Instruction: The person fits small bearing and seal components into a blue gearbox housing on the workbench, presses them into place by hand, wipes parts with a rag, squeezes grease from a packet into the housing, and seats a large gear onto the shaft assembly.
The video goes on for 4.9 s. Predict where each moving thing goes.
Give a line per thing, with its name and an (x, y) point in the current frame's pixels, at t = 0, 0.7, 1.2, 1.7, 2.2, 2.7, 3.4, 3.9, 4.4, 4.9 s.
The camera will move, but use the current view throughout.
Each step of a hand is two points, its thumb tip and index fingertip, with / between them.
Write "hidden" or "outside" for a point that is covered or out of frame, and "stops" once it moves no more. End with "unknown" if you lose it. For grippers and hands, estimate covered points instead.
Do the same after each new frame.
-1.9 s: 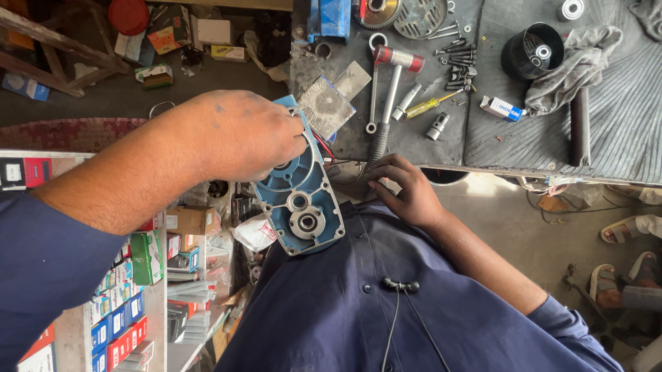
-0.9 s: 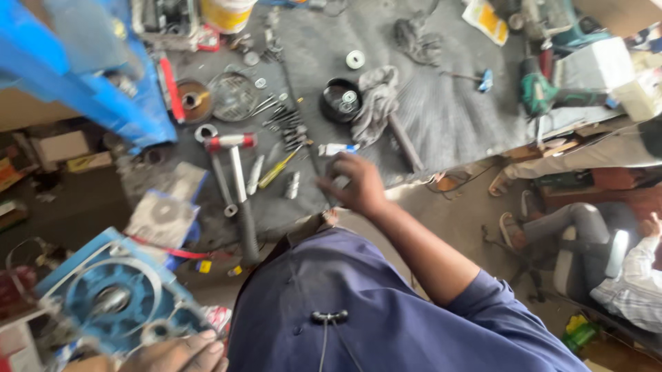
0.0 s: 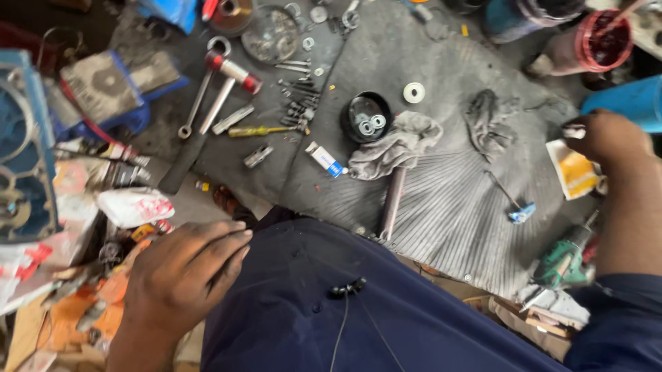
yellow and white grease packet: (572, 168) (196, 199) outside outside outside outside outside (2, 203) (29, 201) (41, 197)
left hand: (245, 248)/(244, 235) (147, 226)/(178, 184) outside outside outside outside outside outside outside outside
right hand: (551, 137)/(556, 115) (263, 255)/(269, 256) (16, 269)/(9, 256) outside outside (7, 230)/(0, 212) outside (19, 184)/(35, 176) (47, 183)/(60, 173) (58, 180)/(74, 171)

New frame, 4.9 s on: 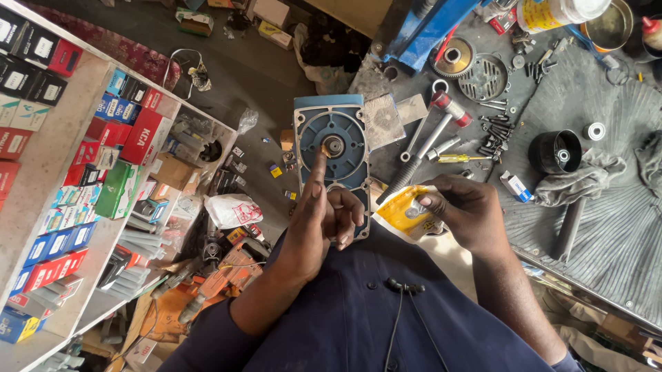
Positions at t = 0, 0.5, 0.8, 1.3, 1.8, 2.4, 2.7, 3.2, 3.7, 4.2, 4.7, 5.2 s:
yellow and white grease packet: (408, 212) (413, 209) (413, 211) (417, 212) (425, 218) (437, 221) (440, 222) (442, 225) (456, 227) (440, 210) (453, 200) (450, 210)
left hand: (311, 182)/(323, 147) (276, 185)/(318, 153) (288, 182)/(316, 146) (324, 198)/(330, 158) (365, 183)/(356, 133) (378, 172)/(355, 129) (371, 190)/(355, 139) (347, 198)/(356, 142) (352, 215)/(340, 170) (384, 203)/(328, 149) (387, 204)/(348, 164) (302, 154)/(338, 135)
right hand: (424, 200)/(422, 192) (429, 197)/(427, 191) (429, 198)/(427, 193) (433, 200)/(432, 193) (442, 207)/(439, 201) (455, 210)/(450, 206) (456, 210)/(452, 206) (458, 213)/(456, 208) (473, 216)/(471, 211) (458, 196)/(456, 190) (470, 186)/(469, 178) (469, 195)/(466, 188)

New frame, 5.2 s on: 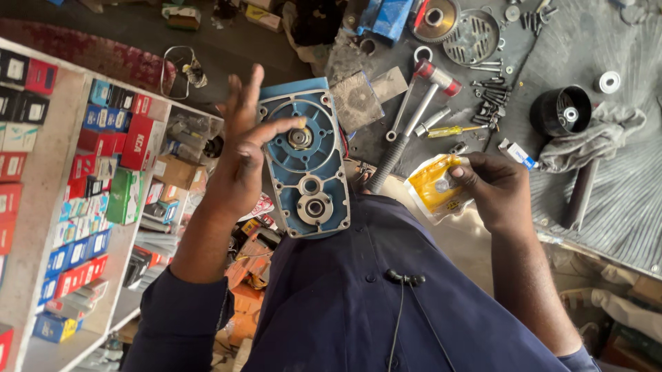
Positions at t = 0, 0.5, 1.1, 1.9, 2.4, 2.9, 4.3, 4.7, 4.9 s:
yellow and white grease packet: (438, 188) (416, 208) (401, 222) (450, 184) (465, 177) (480, 177) (450, 198) (410, 206) (399, 212)
left hand: (244, 154)/(298, 124) (235, 174)/(283, 121) (240, 208)/(275, 145) (286, 192)/(301, 148) (282, 175)/(303, 149) (291, 168)/(302, 150) (273, 184)/(284, 145) (284, 209)/(283, 147) (280, 212)/(281, 151)
right hand: (456, 170)/(454, 163) (439, 195)/(441, 187) (426, 209)/(428, 201) (455, 175)/(453, 169) (465, 166)/(461, 161) (479, 165)/(475, 160) (461, 182)/(459, 176) (434, 185)/(437, 176) (427, 190)/(430, 181)

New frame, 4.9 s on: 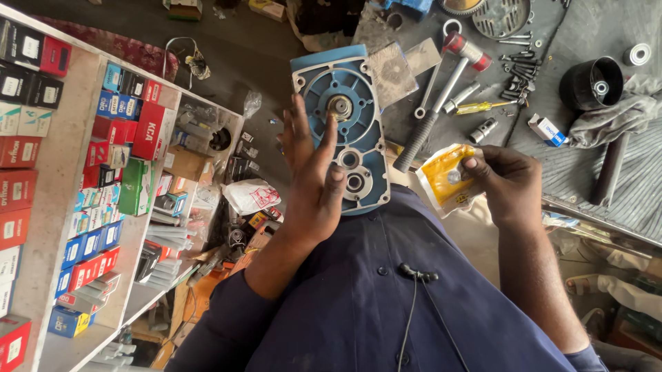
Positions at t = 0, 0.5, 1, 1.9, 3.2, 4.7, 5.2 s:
yellow and white grease packet: (449, 179) (444, 191) (460, 185) (578, 150) outside stops
large bronze-faced gear: hidden hidden outside outside outside outside (496, 149)
light grey rag: (617, 119) (617, 119) (617, 119) (617, 119) (634, 134) outside outside
left hand: (339, 174)/(331, 114) (345, 189)/(334, 130) (409, 204)/(412, 154) (632, 154)/outside outside (603, 16)/outside (552, 193)/(534, 113)
right hand: (469, 161)/(470, 153) (460, 173)/(461, 166) (497, 166)/(494, 160) outside outside outside (546, 150)/(528, 139)

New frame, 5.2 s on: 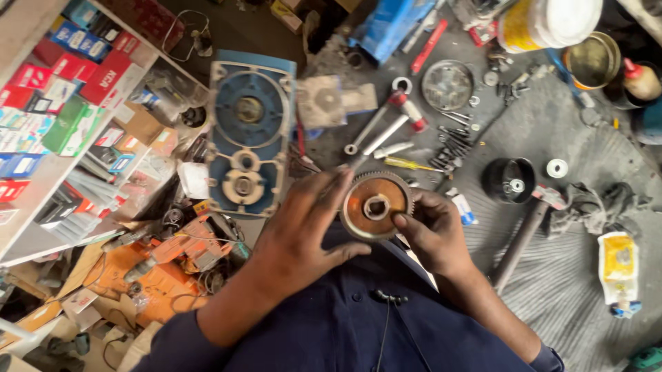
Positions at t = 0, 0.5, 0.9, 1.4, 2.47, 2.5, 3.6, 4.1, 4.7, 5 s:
large bronze-faced gear: (376, 206) (191, 135) (201, 85) (214, 76) (226, 165) (228, 160) (234, 94) stops
left hand: (364, 255)/(347, 169) (178, 158)/(181, 126) (182, 105)/(184, 69) (186, 89)/(192, 60) (197, 169)/(193, 133) (196, 165)/(193, 126) (192, 93)/(191, 57) (195, 76)/(193, 38) (226, 114)/(204, 29) (219, 121)/(210, 29)
right hand: (396, 217)/(389, 202) (215, 188)/(243, 110) (239, 143)/(244, 60) (241, 134)/(253, 56) (250, 174)/(262, 155) (248, 173)/(263, 145) (236, 141)/(268, 75) (232, 141)/(275, 81) (243, 133)/(242, 51) (246, 124)/(240, 59)

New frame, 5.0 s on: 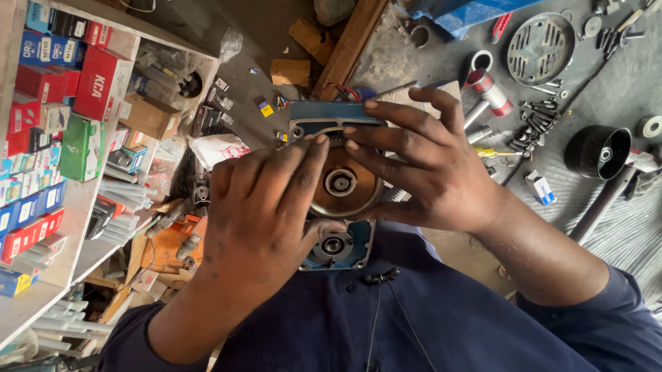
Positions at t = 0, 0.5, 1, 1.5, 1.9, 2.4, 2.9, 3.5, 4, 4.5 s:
large bronze-faced gear: (341, 180) (341, 181) (339, 180) (329, 182) (327, 179) (332, 176) stops
red-headed hammer with dark handle: (600, 205) (600, 205) (600, 205) (600, 205) (600, 205) (600, 205) (600, 205) (600, 205) outside (651, 208)
left hand: (343, 231)/(322, 139) (345, 237)/(315, 140) (326, 196)/(272, 107) (328, 187)/(261, 107) (322, 193)/(262, 115) (484, 305)/(491, 275) (644, 310)/(636, 258) (484, 211)/(487, 200) (522, 203)/(529, 182) (541, 207)/(548, 188)
right hand: (364, 218)/(351, 151) (368, 227)/(366, 123) (362, 184)/(413, 83) (363, 172)/(391, 92) (362, 179)/(377, 106) (491, 269)/(491, 220) outside (615, 215)/(655, 205) outside (644, 220)/(647, 214)

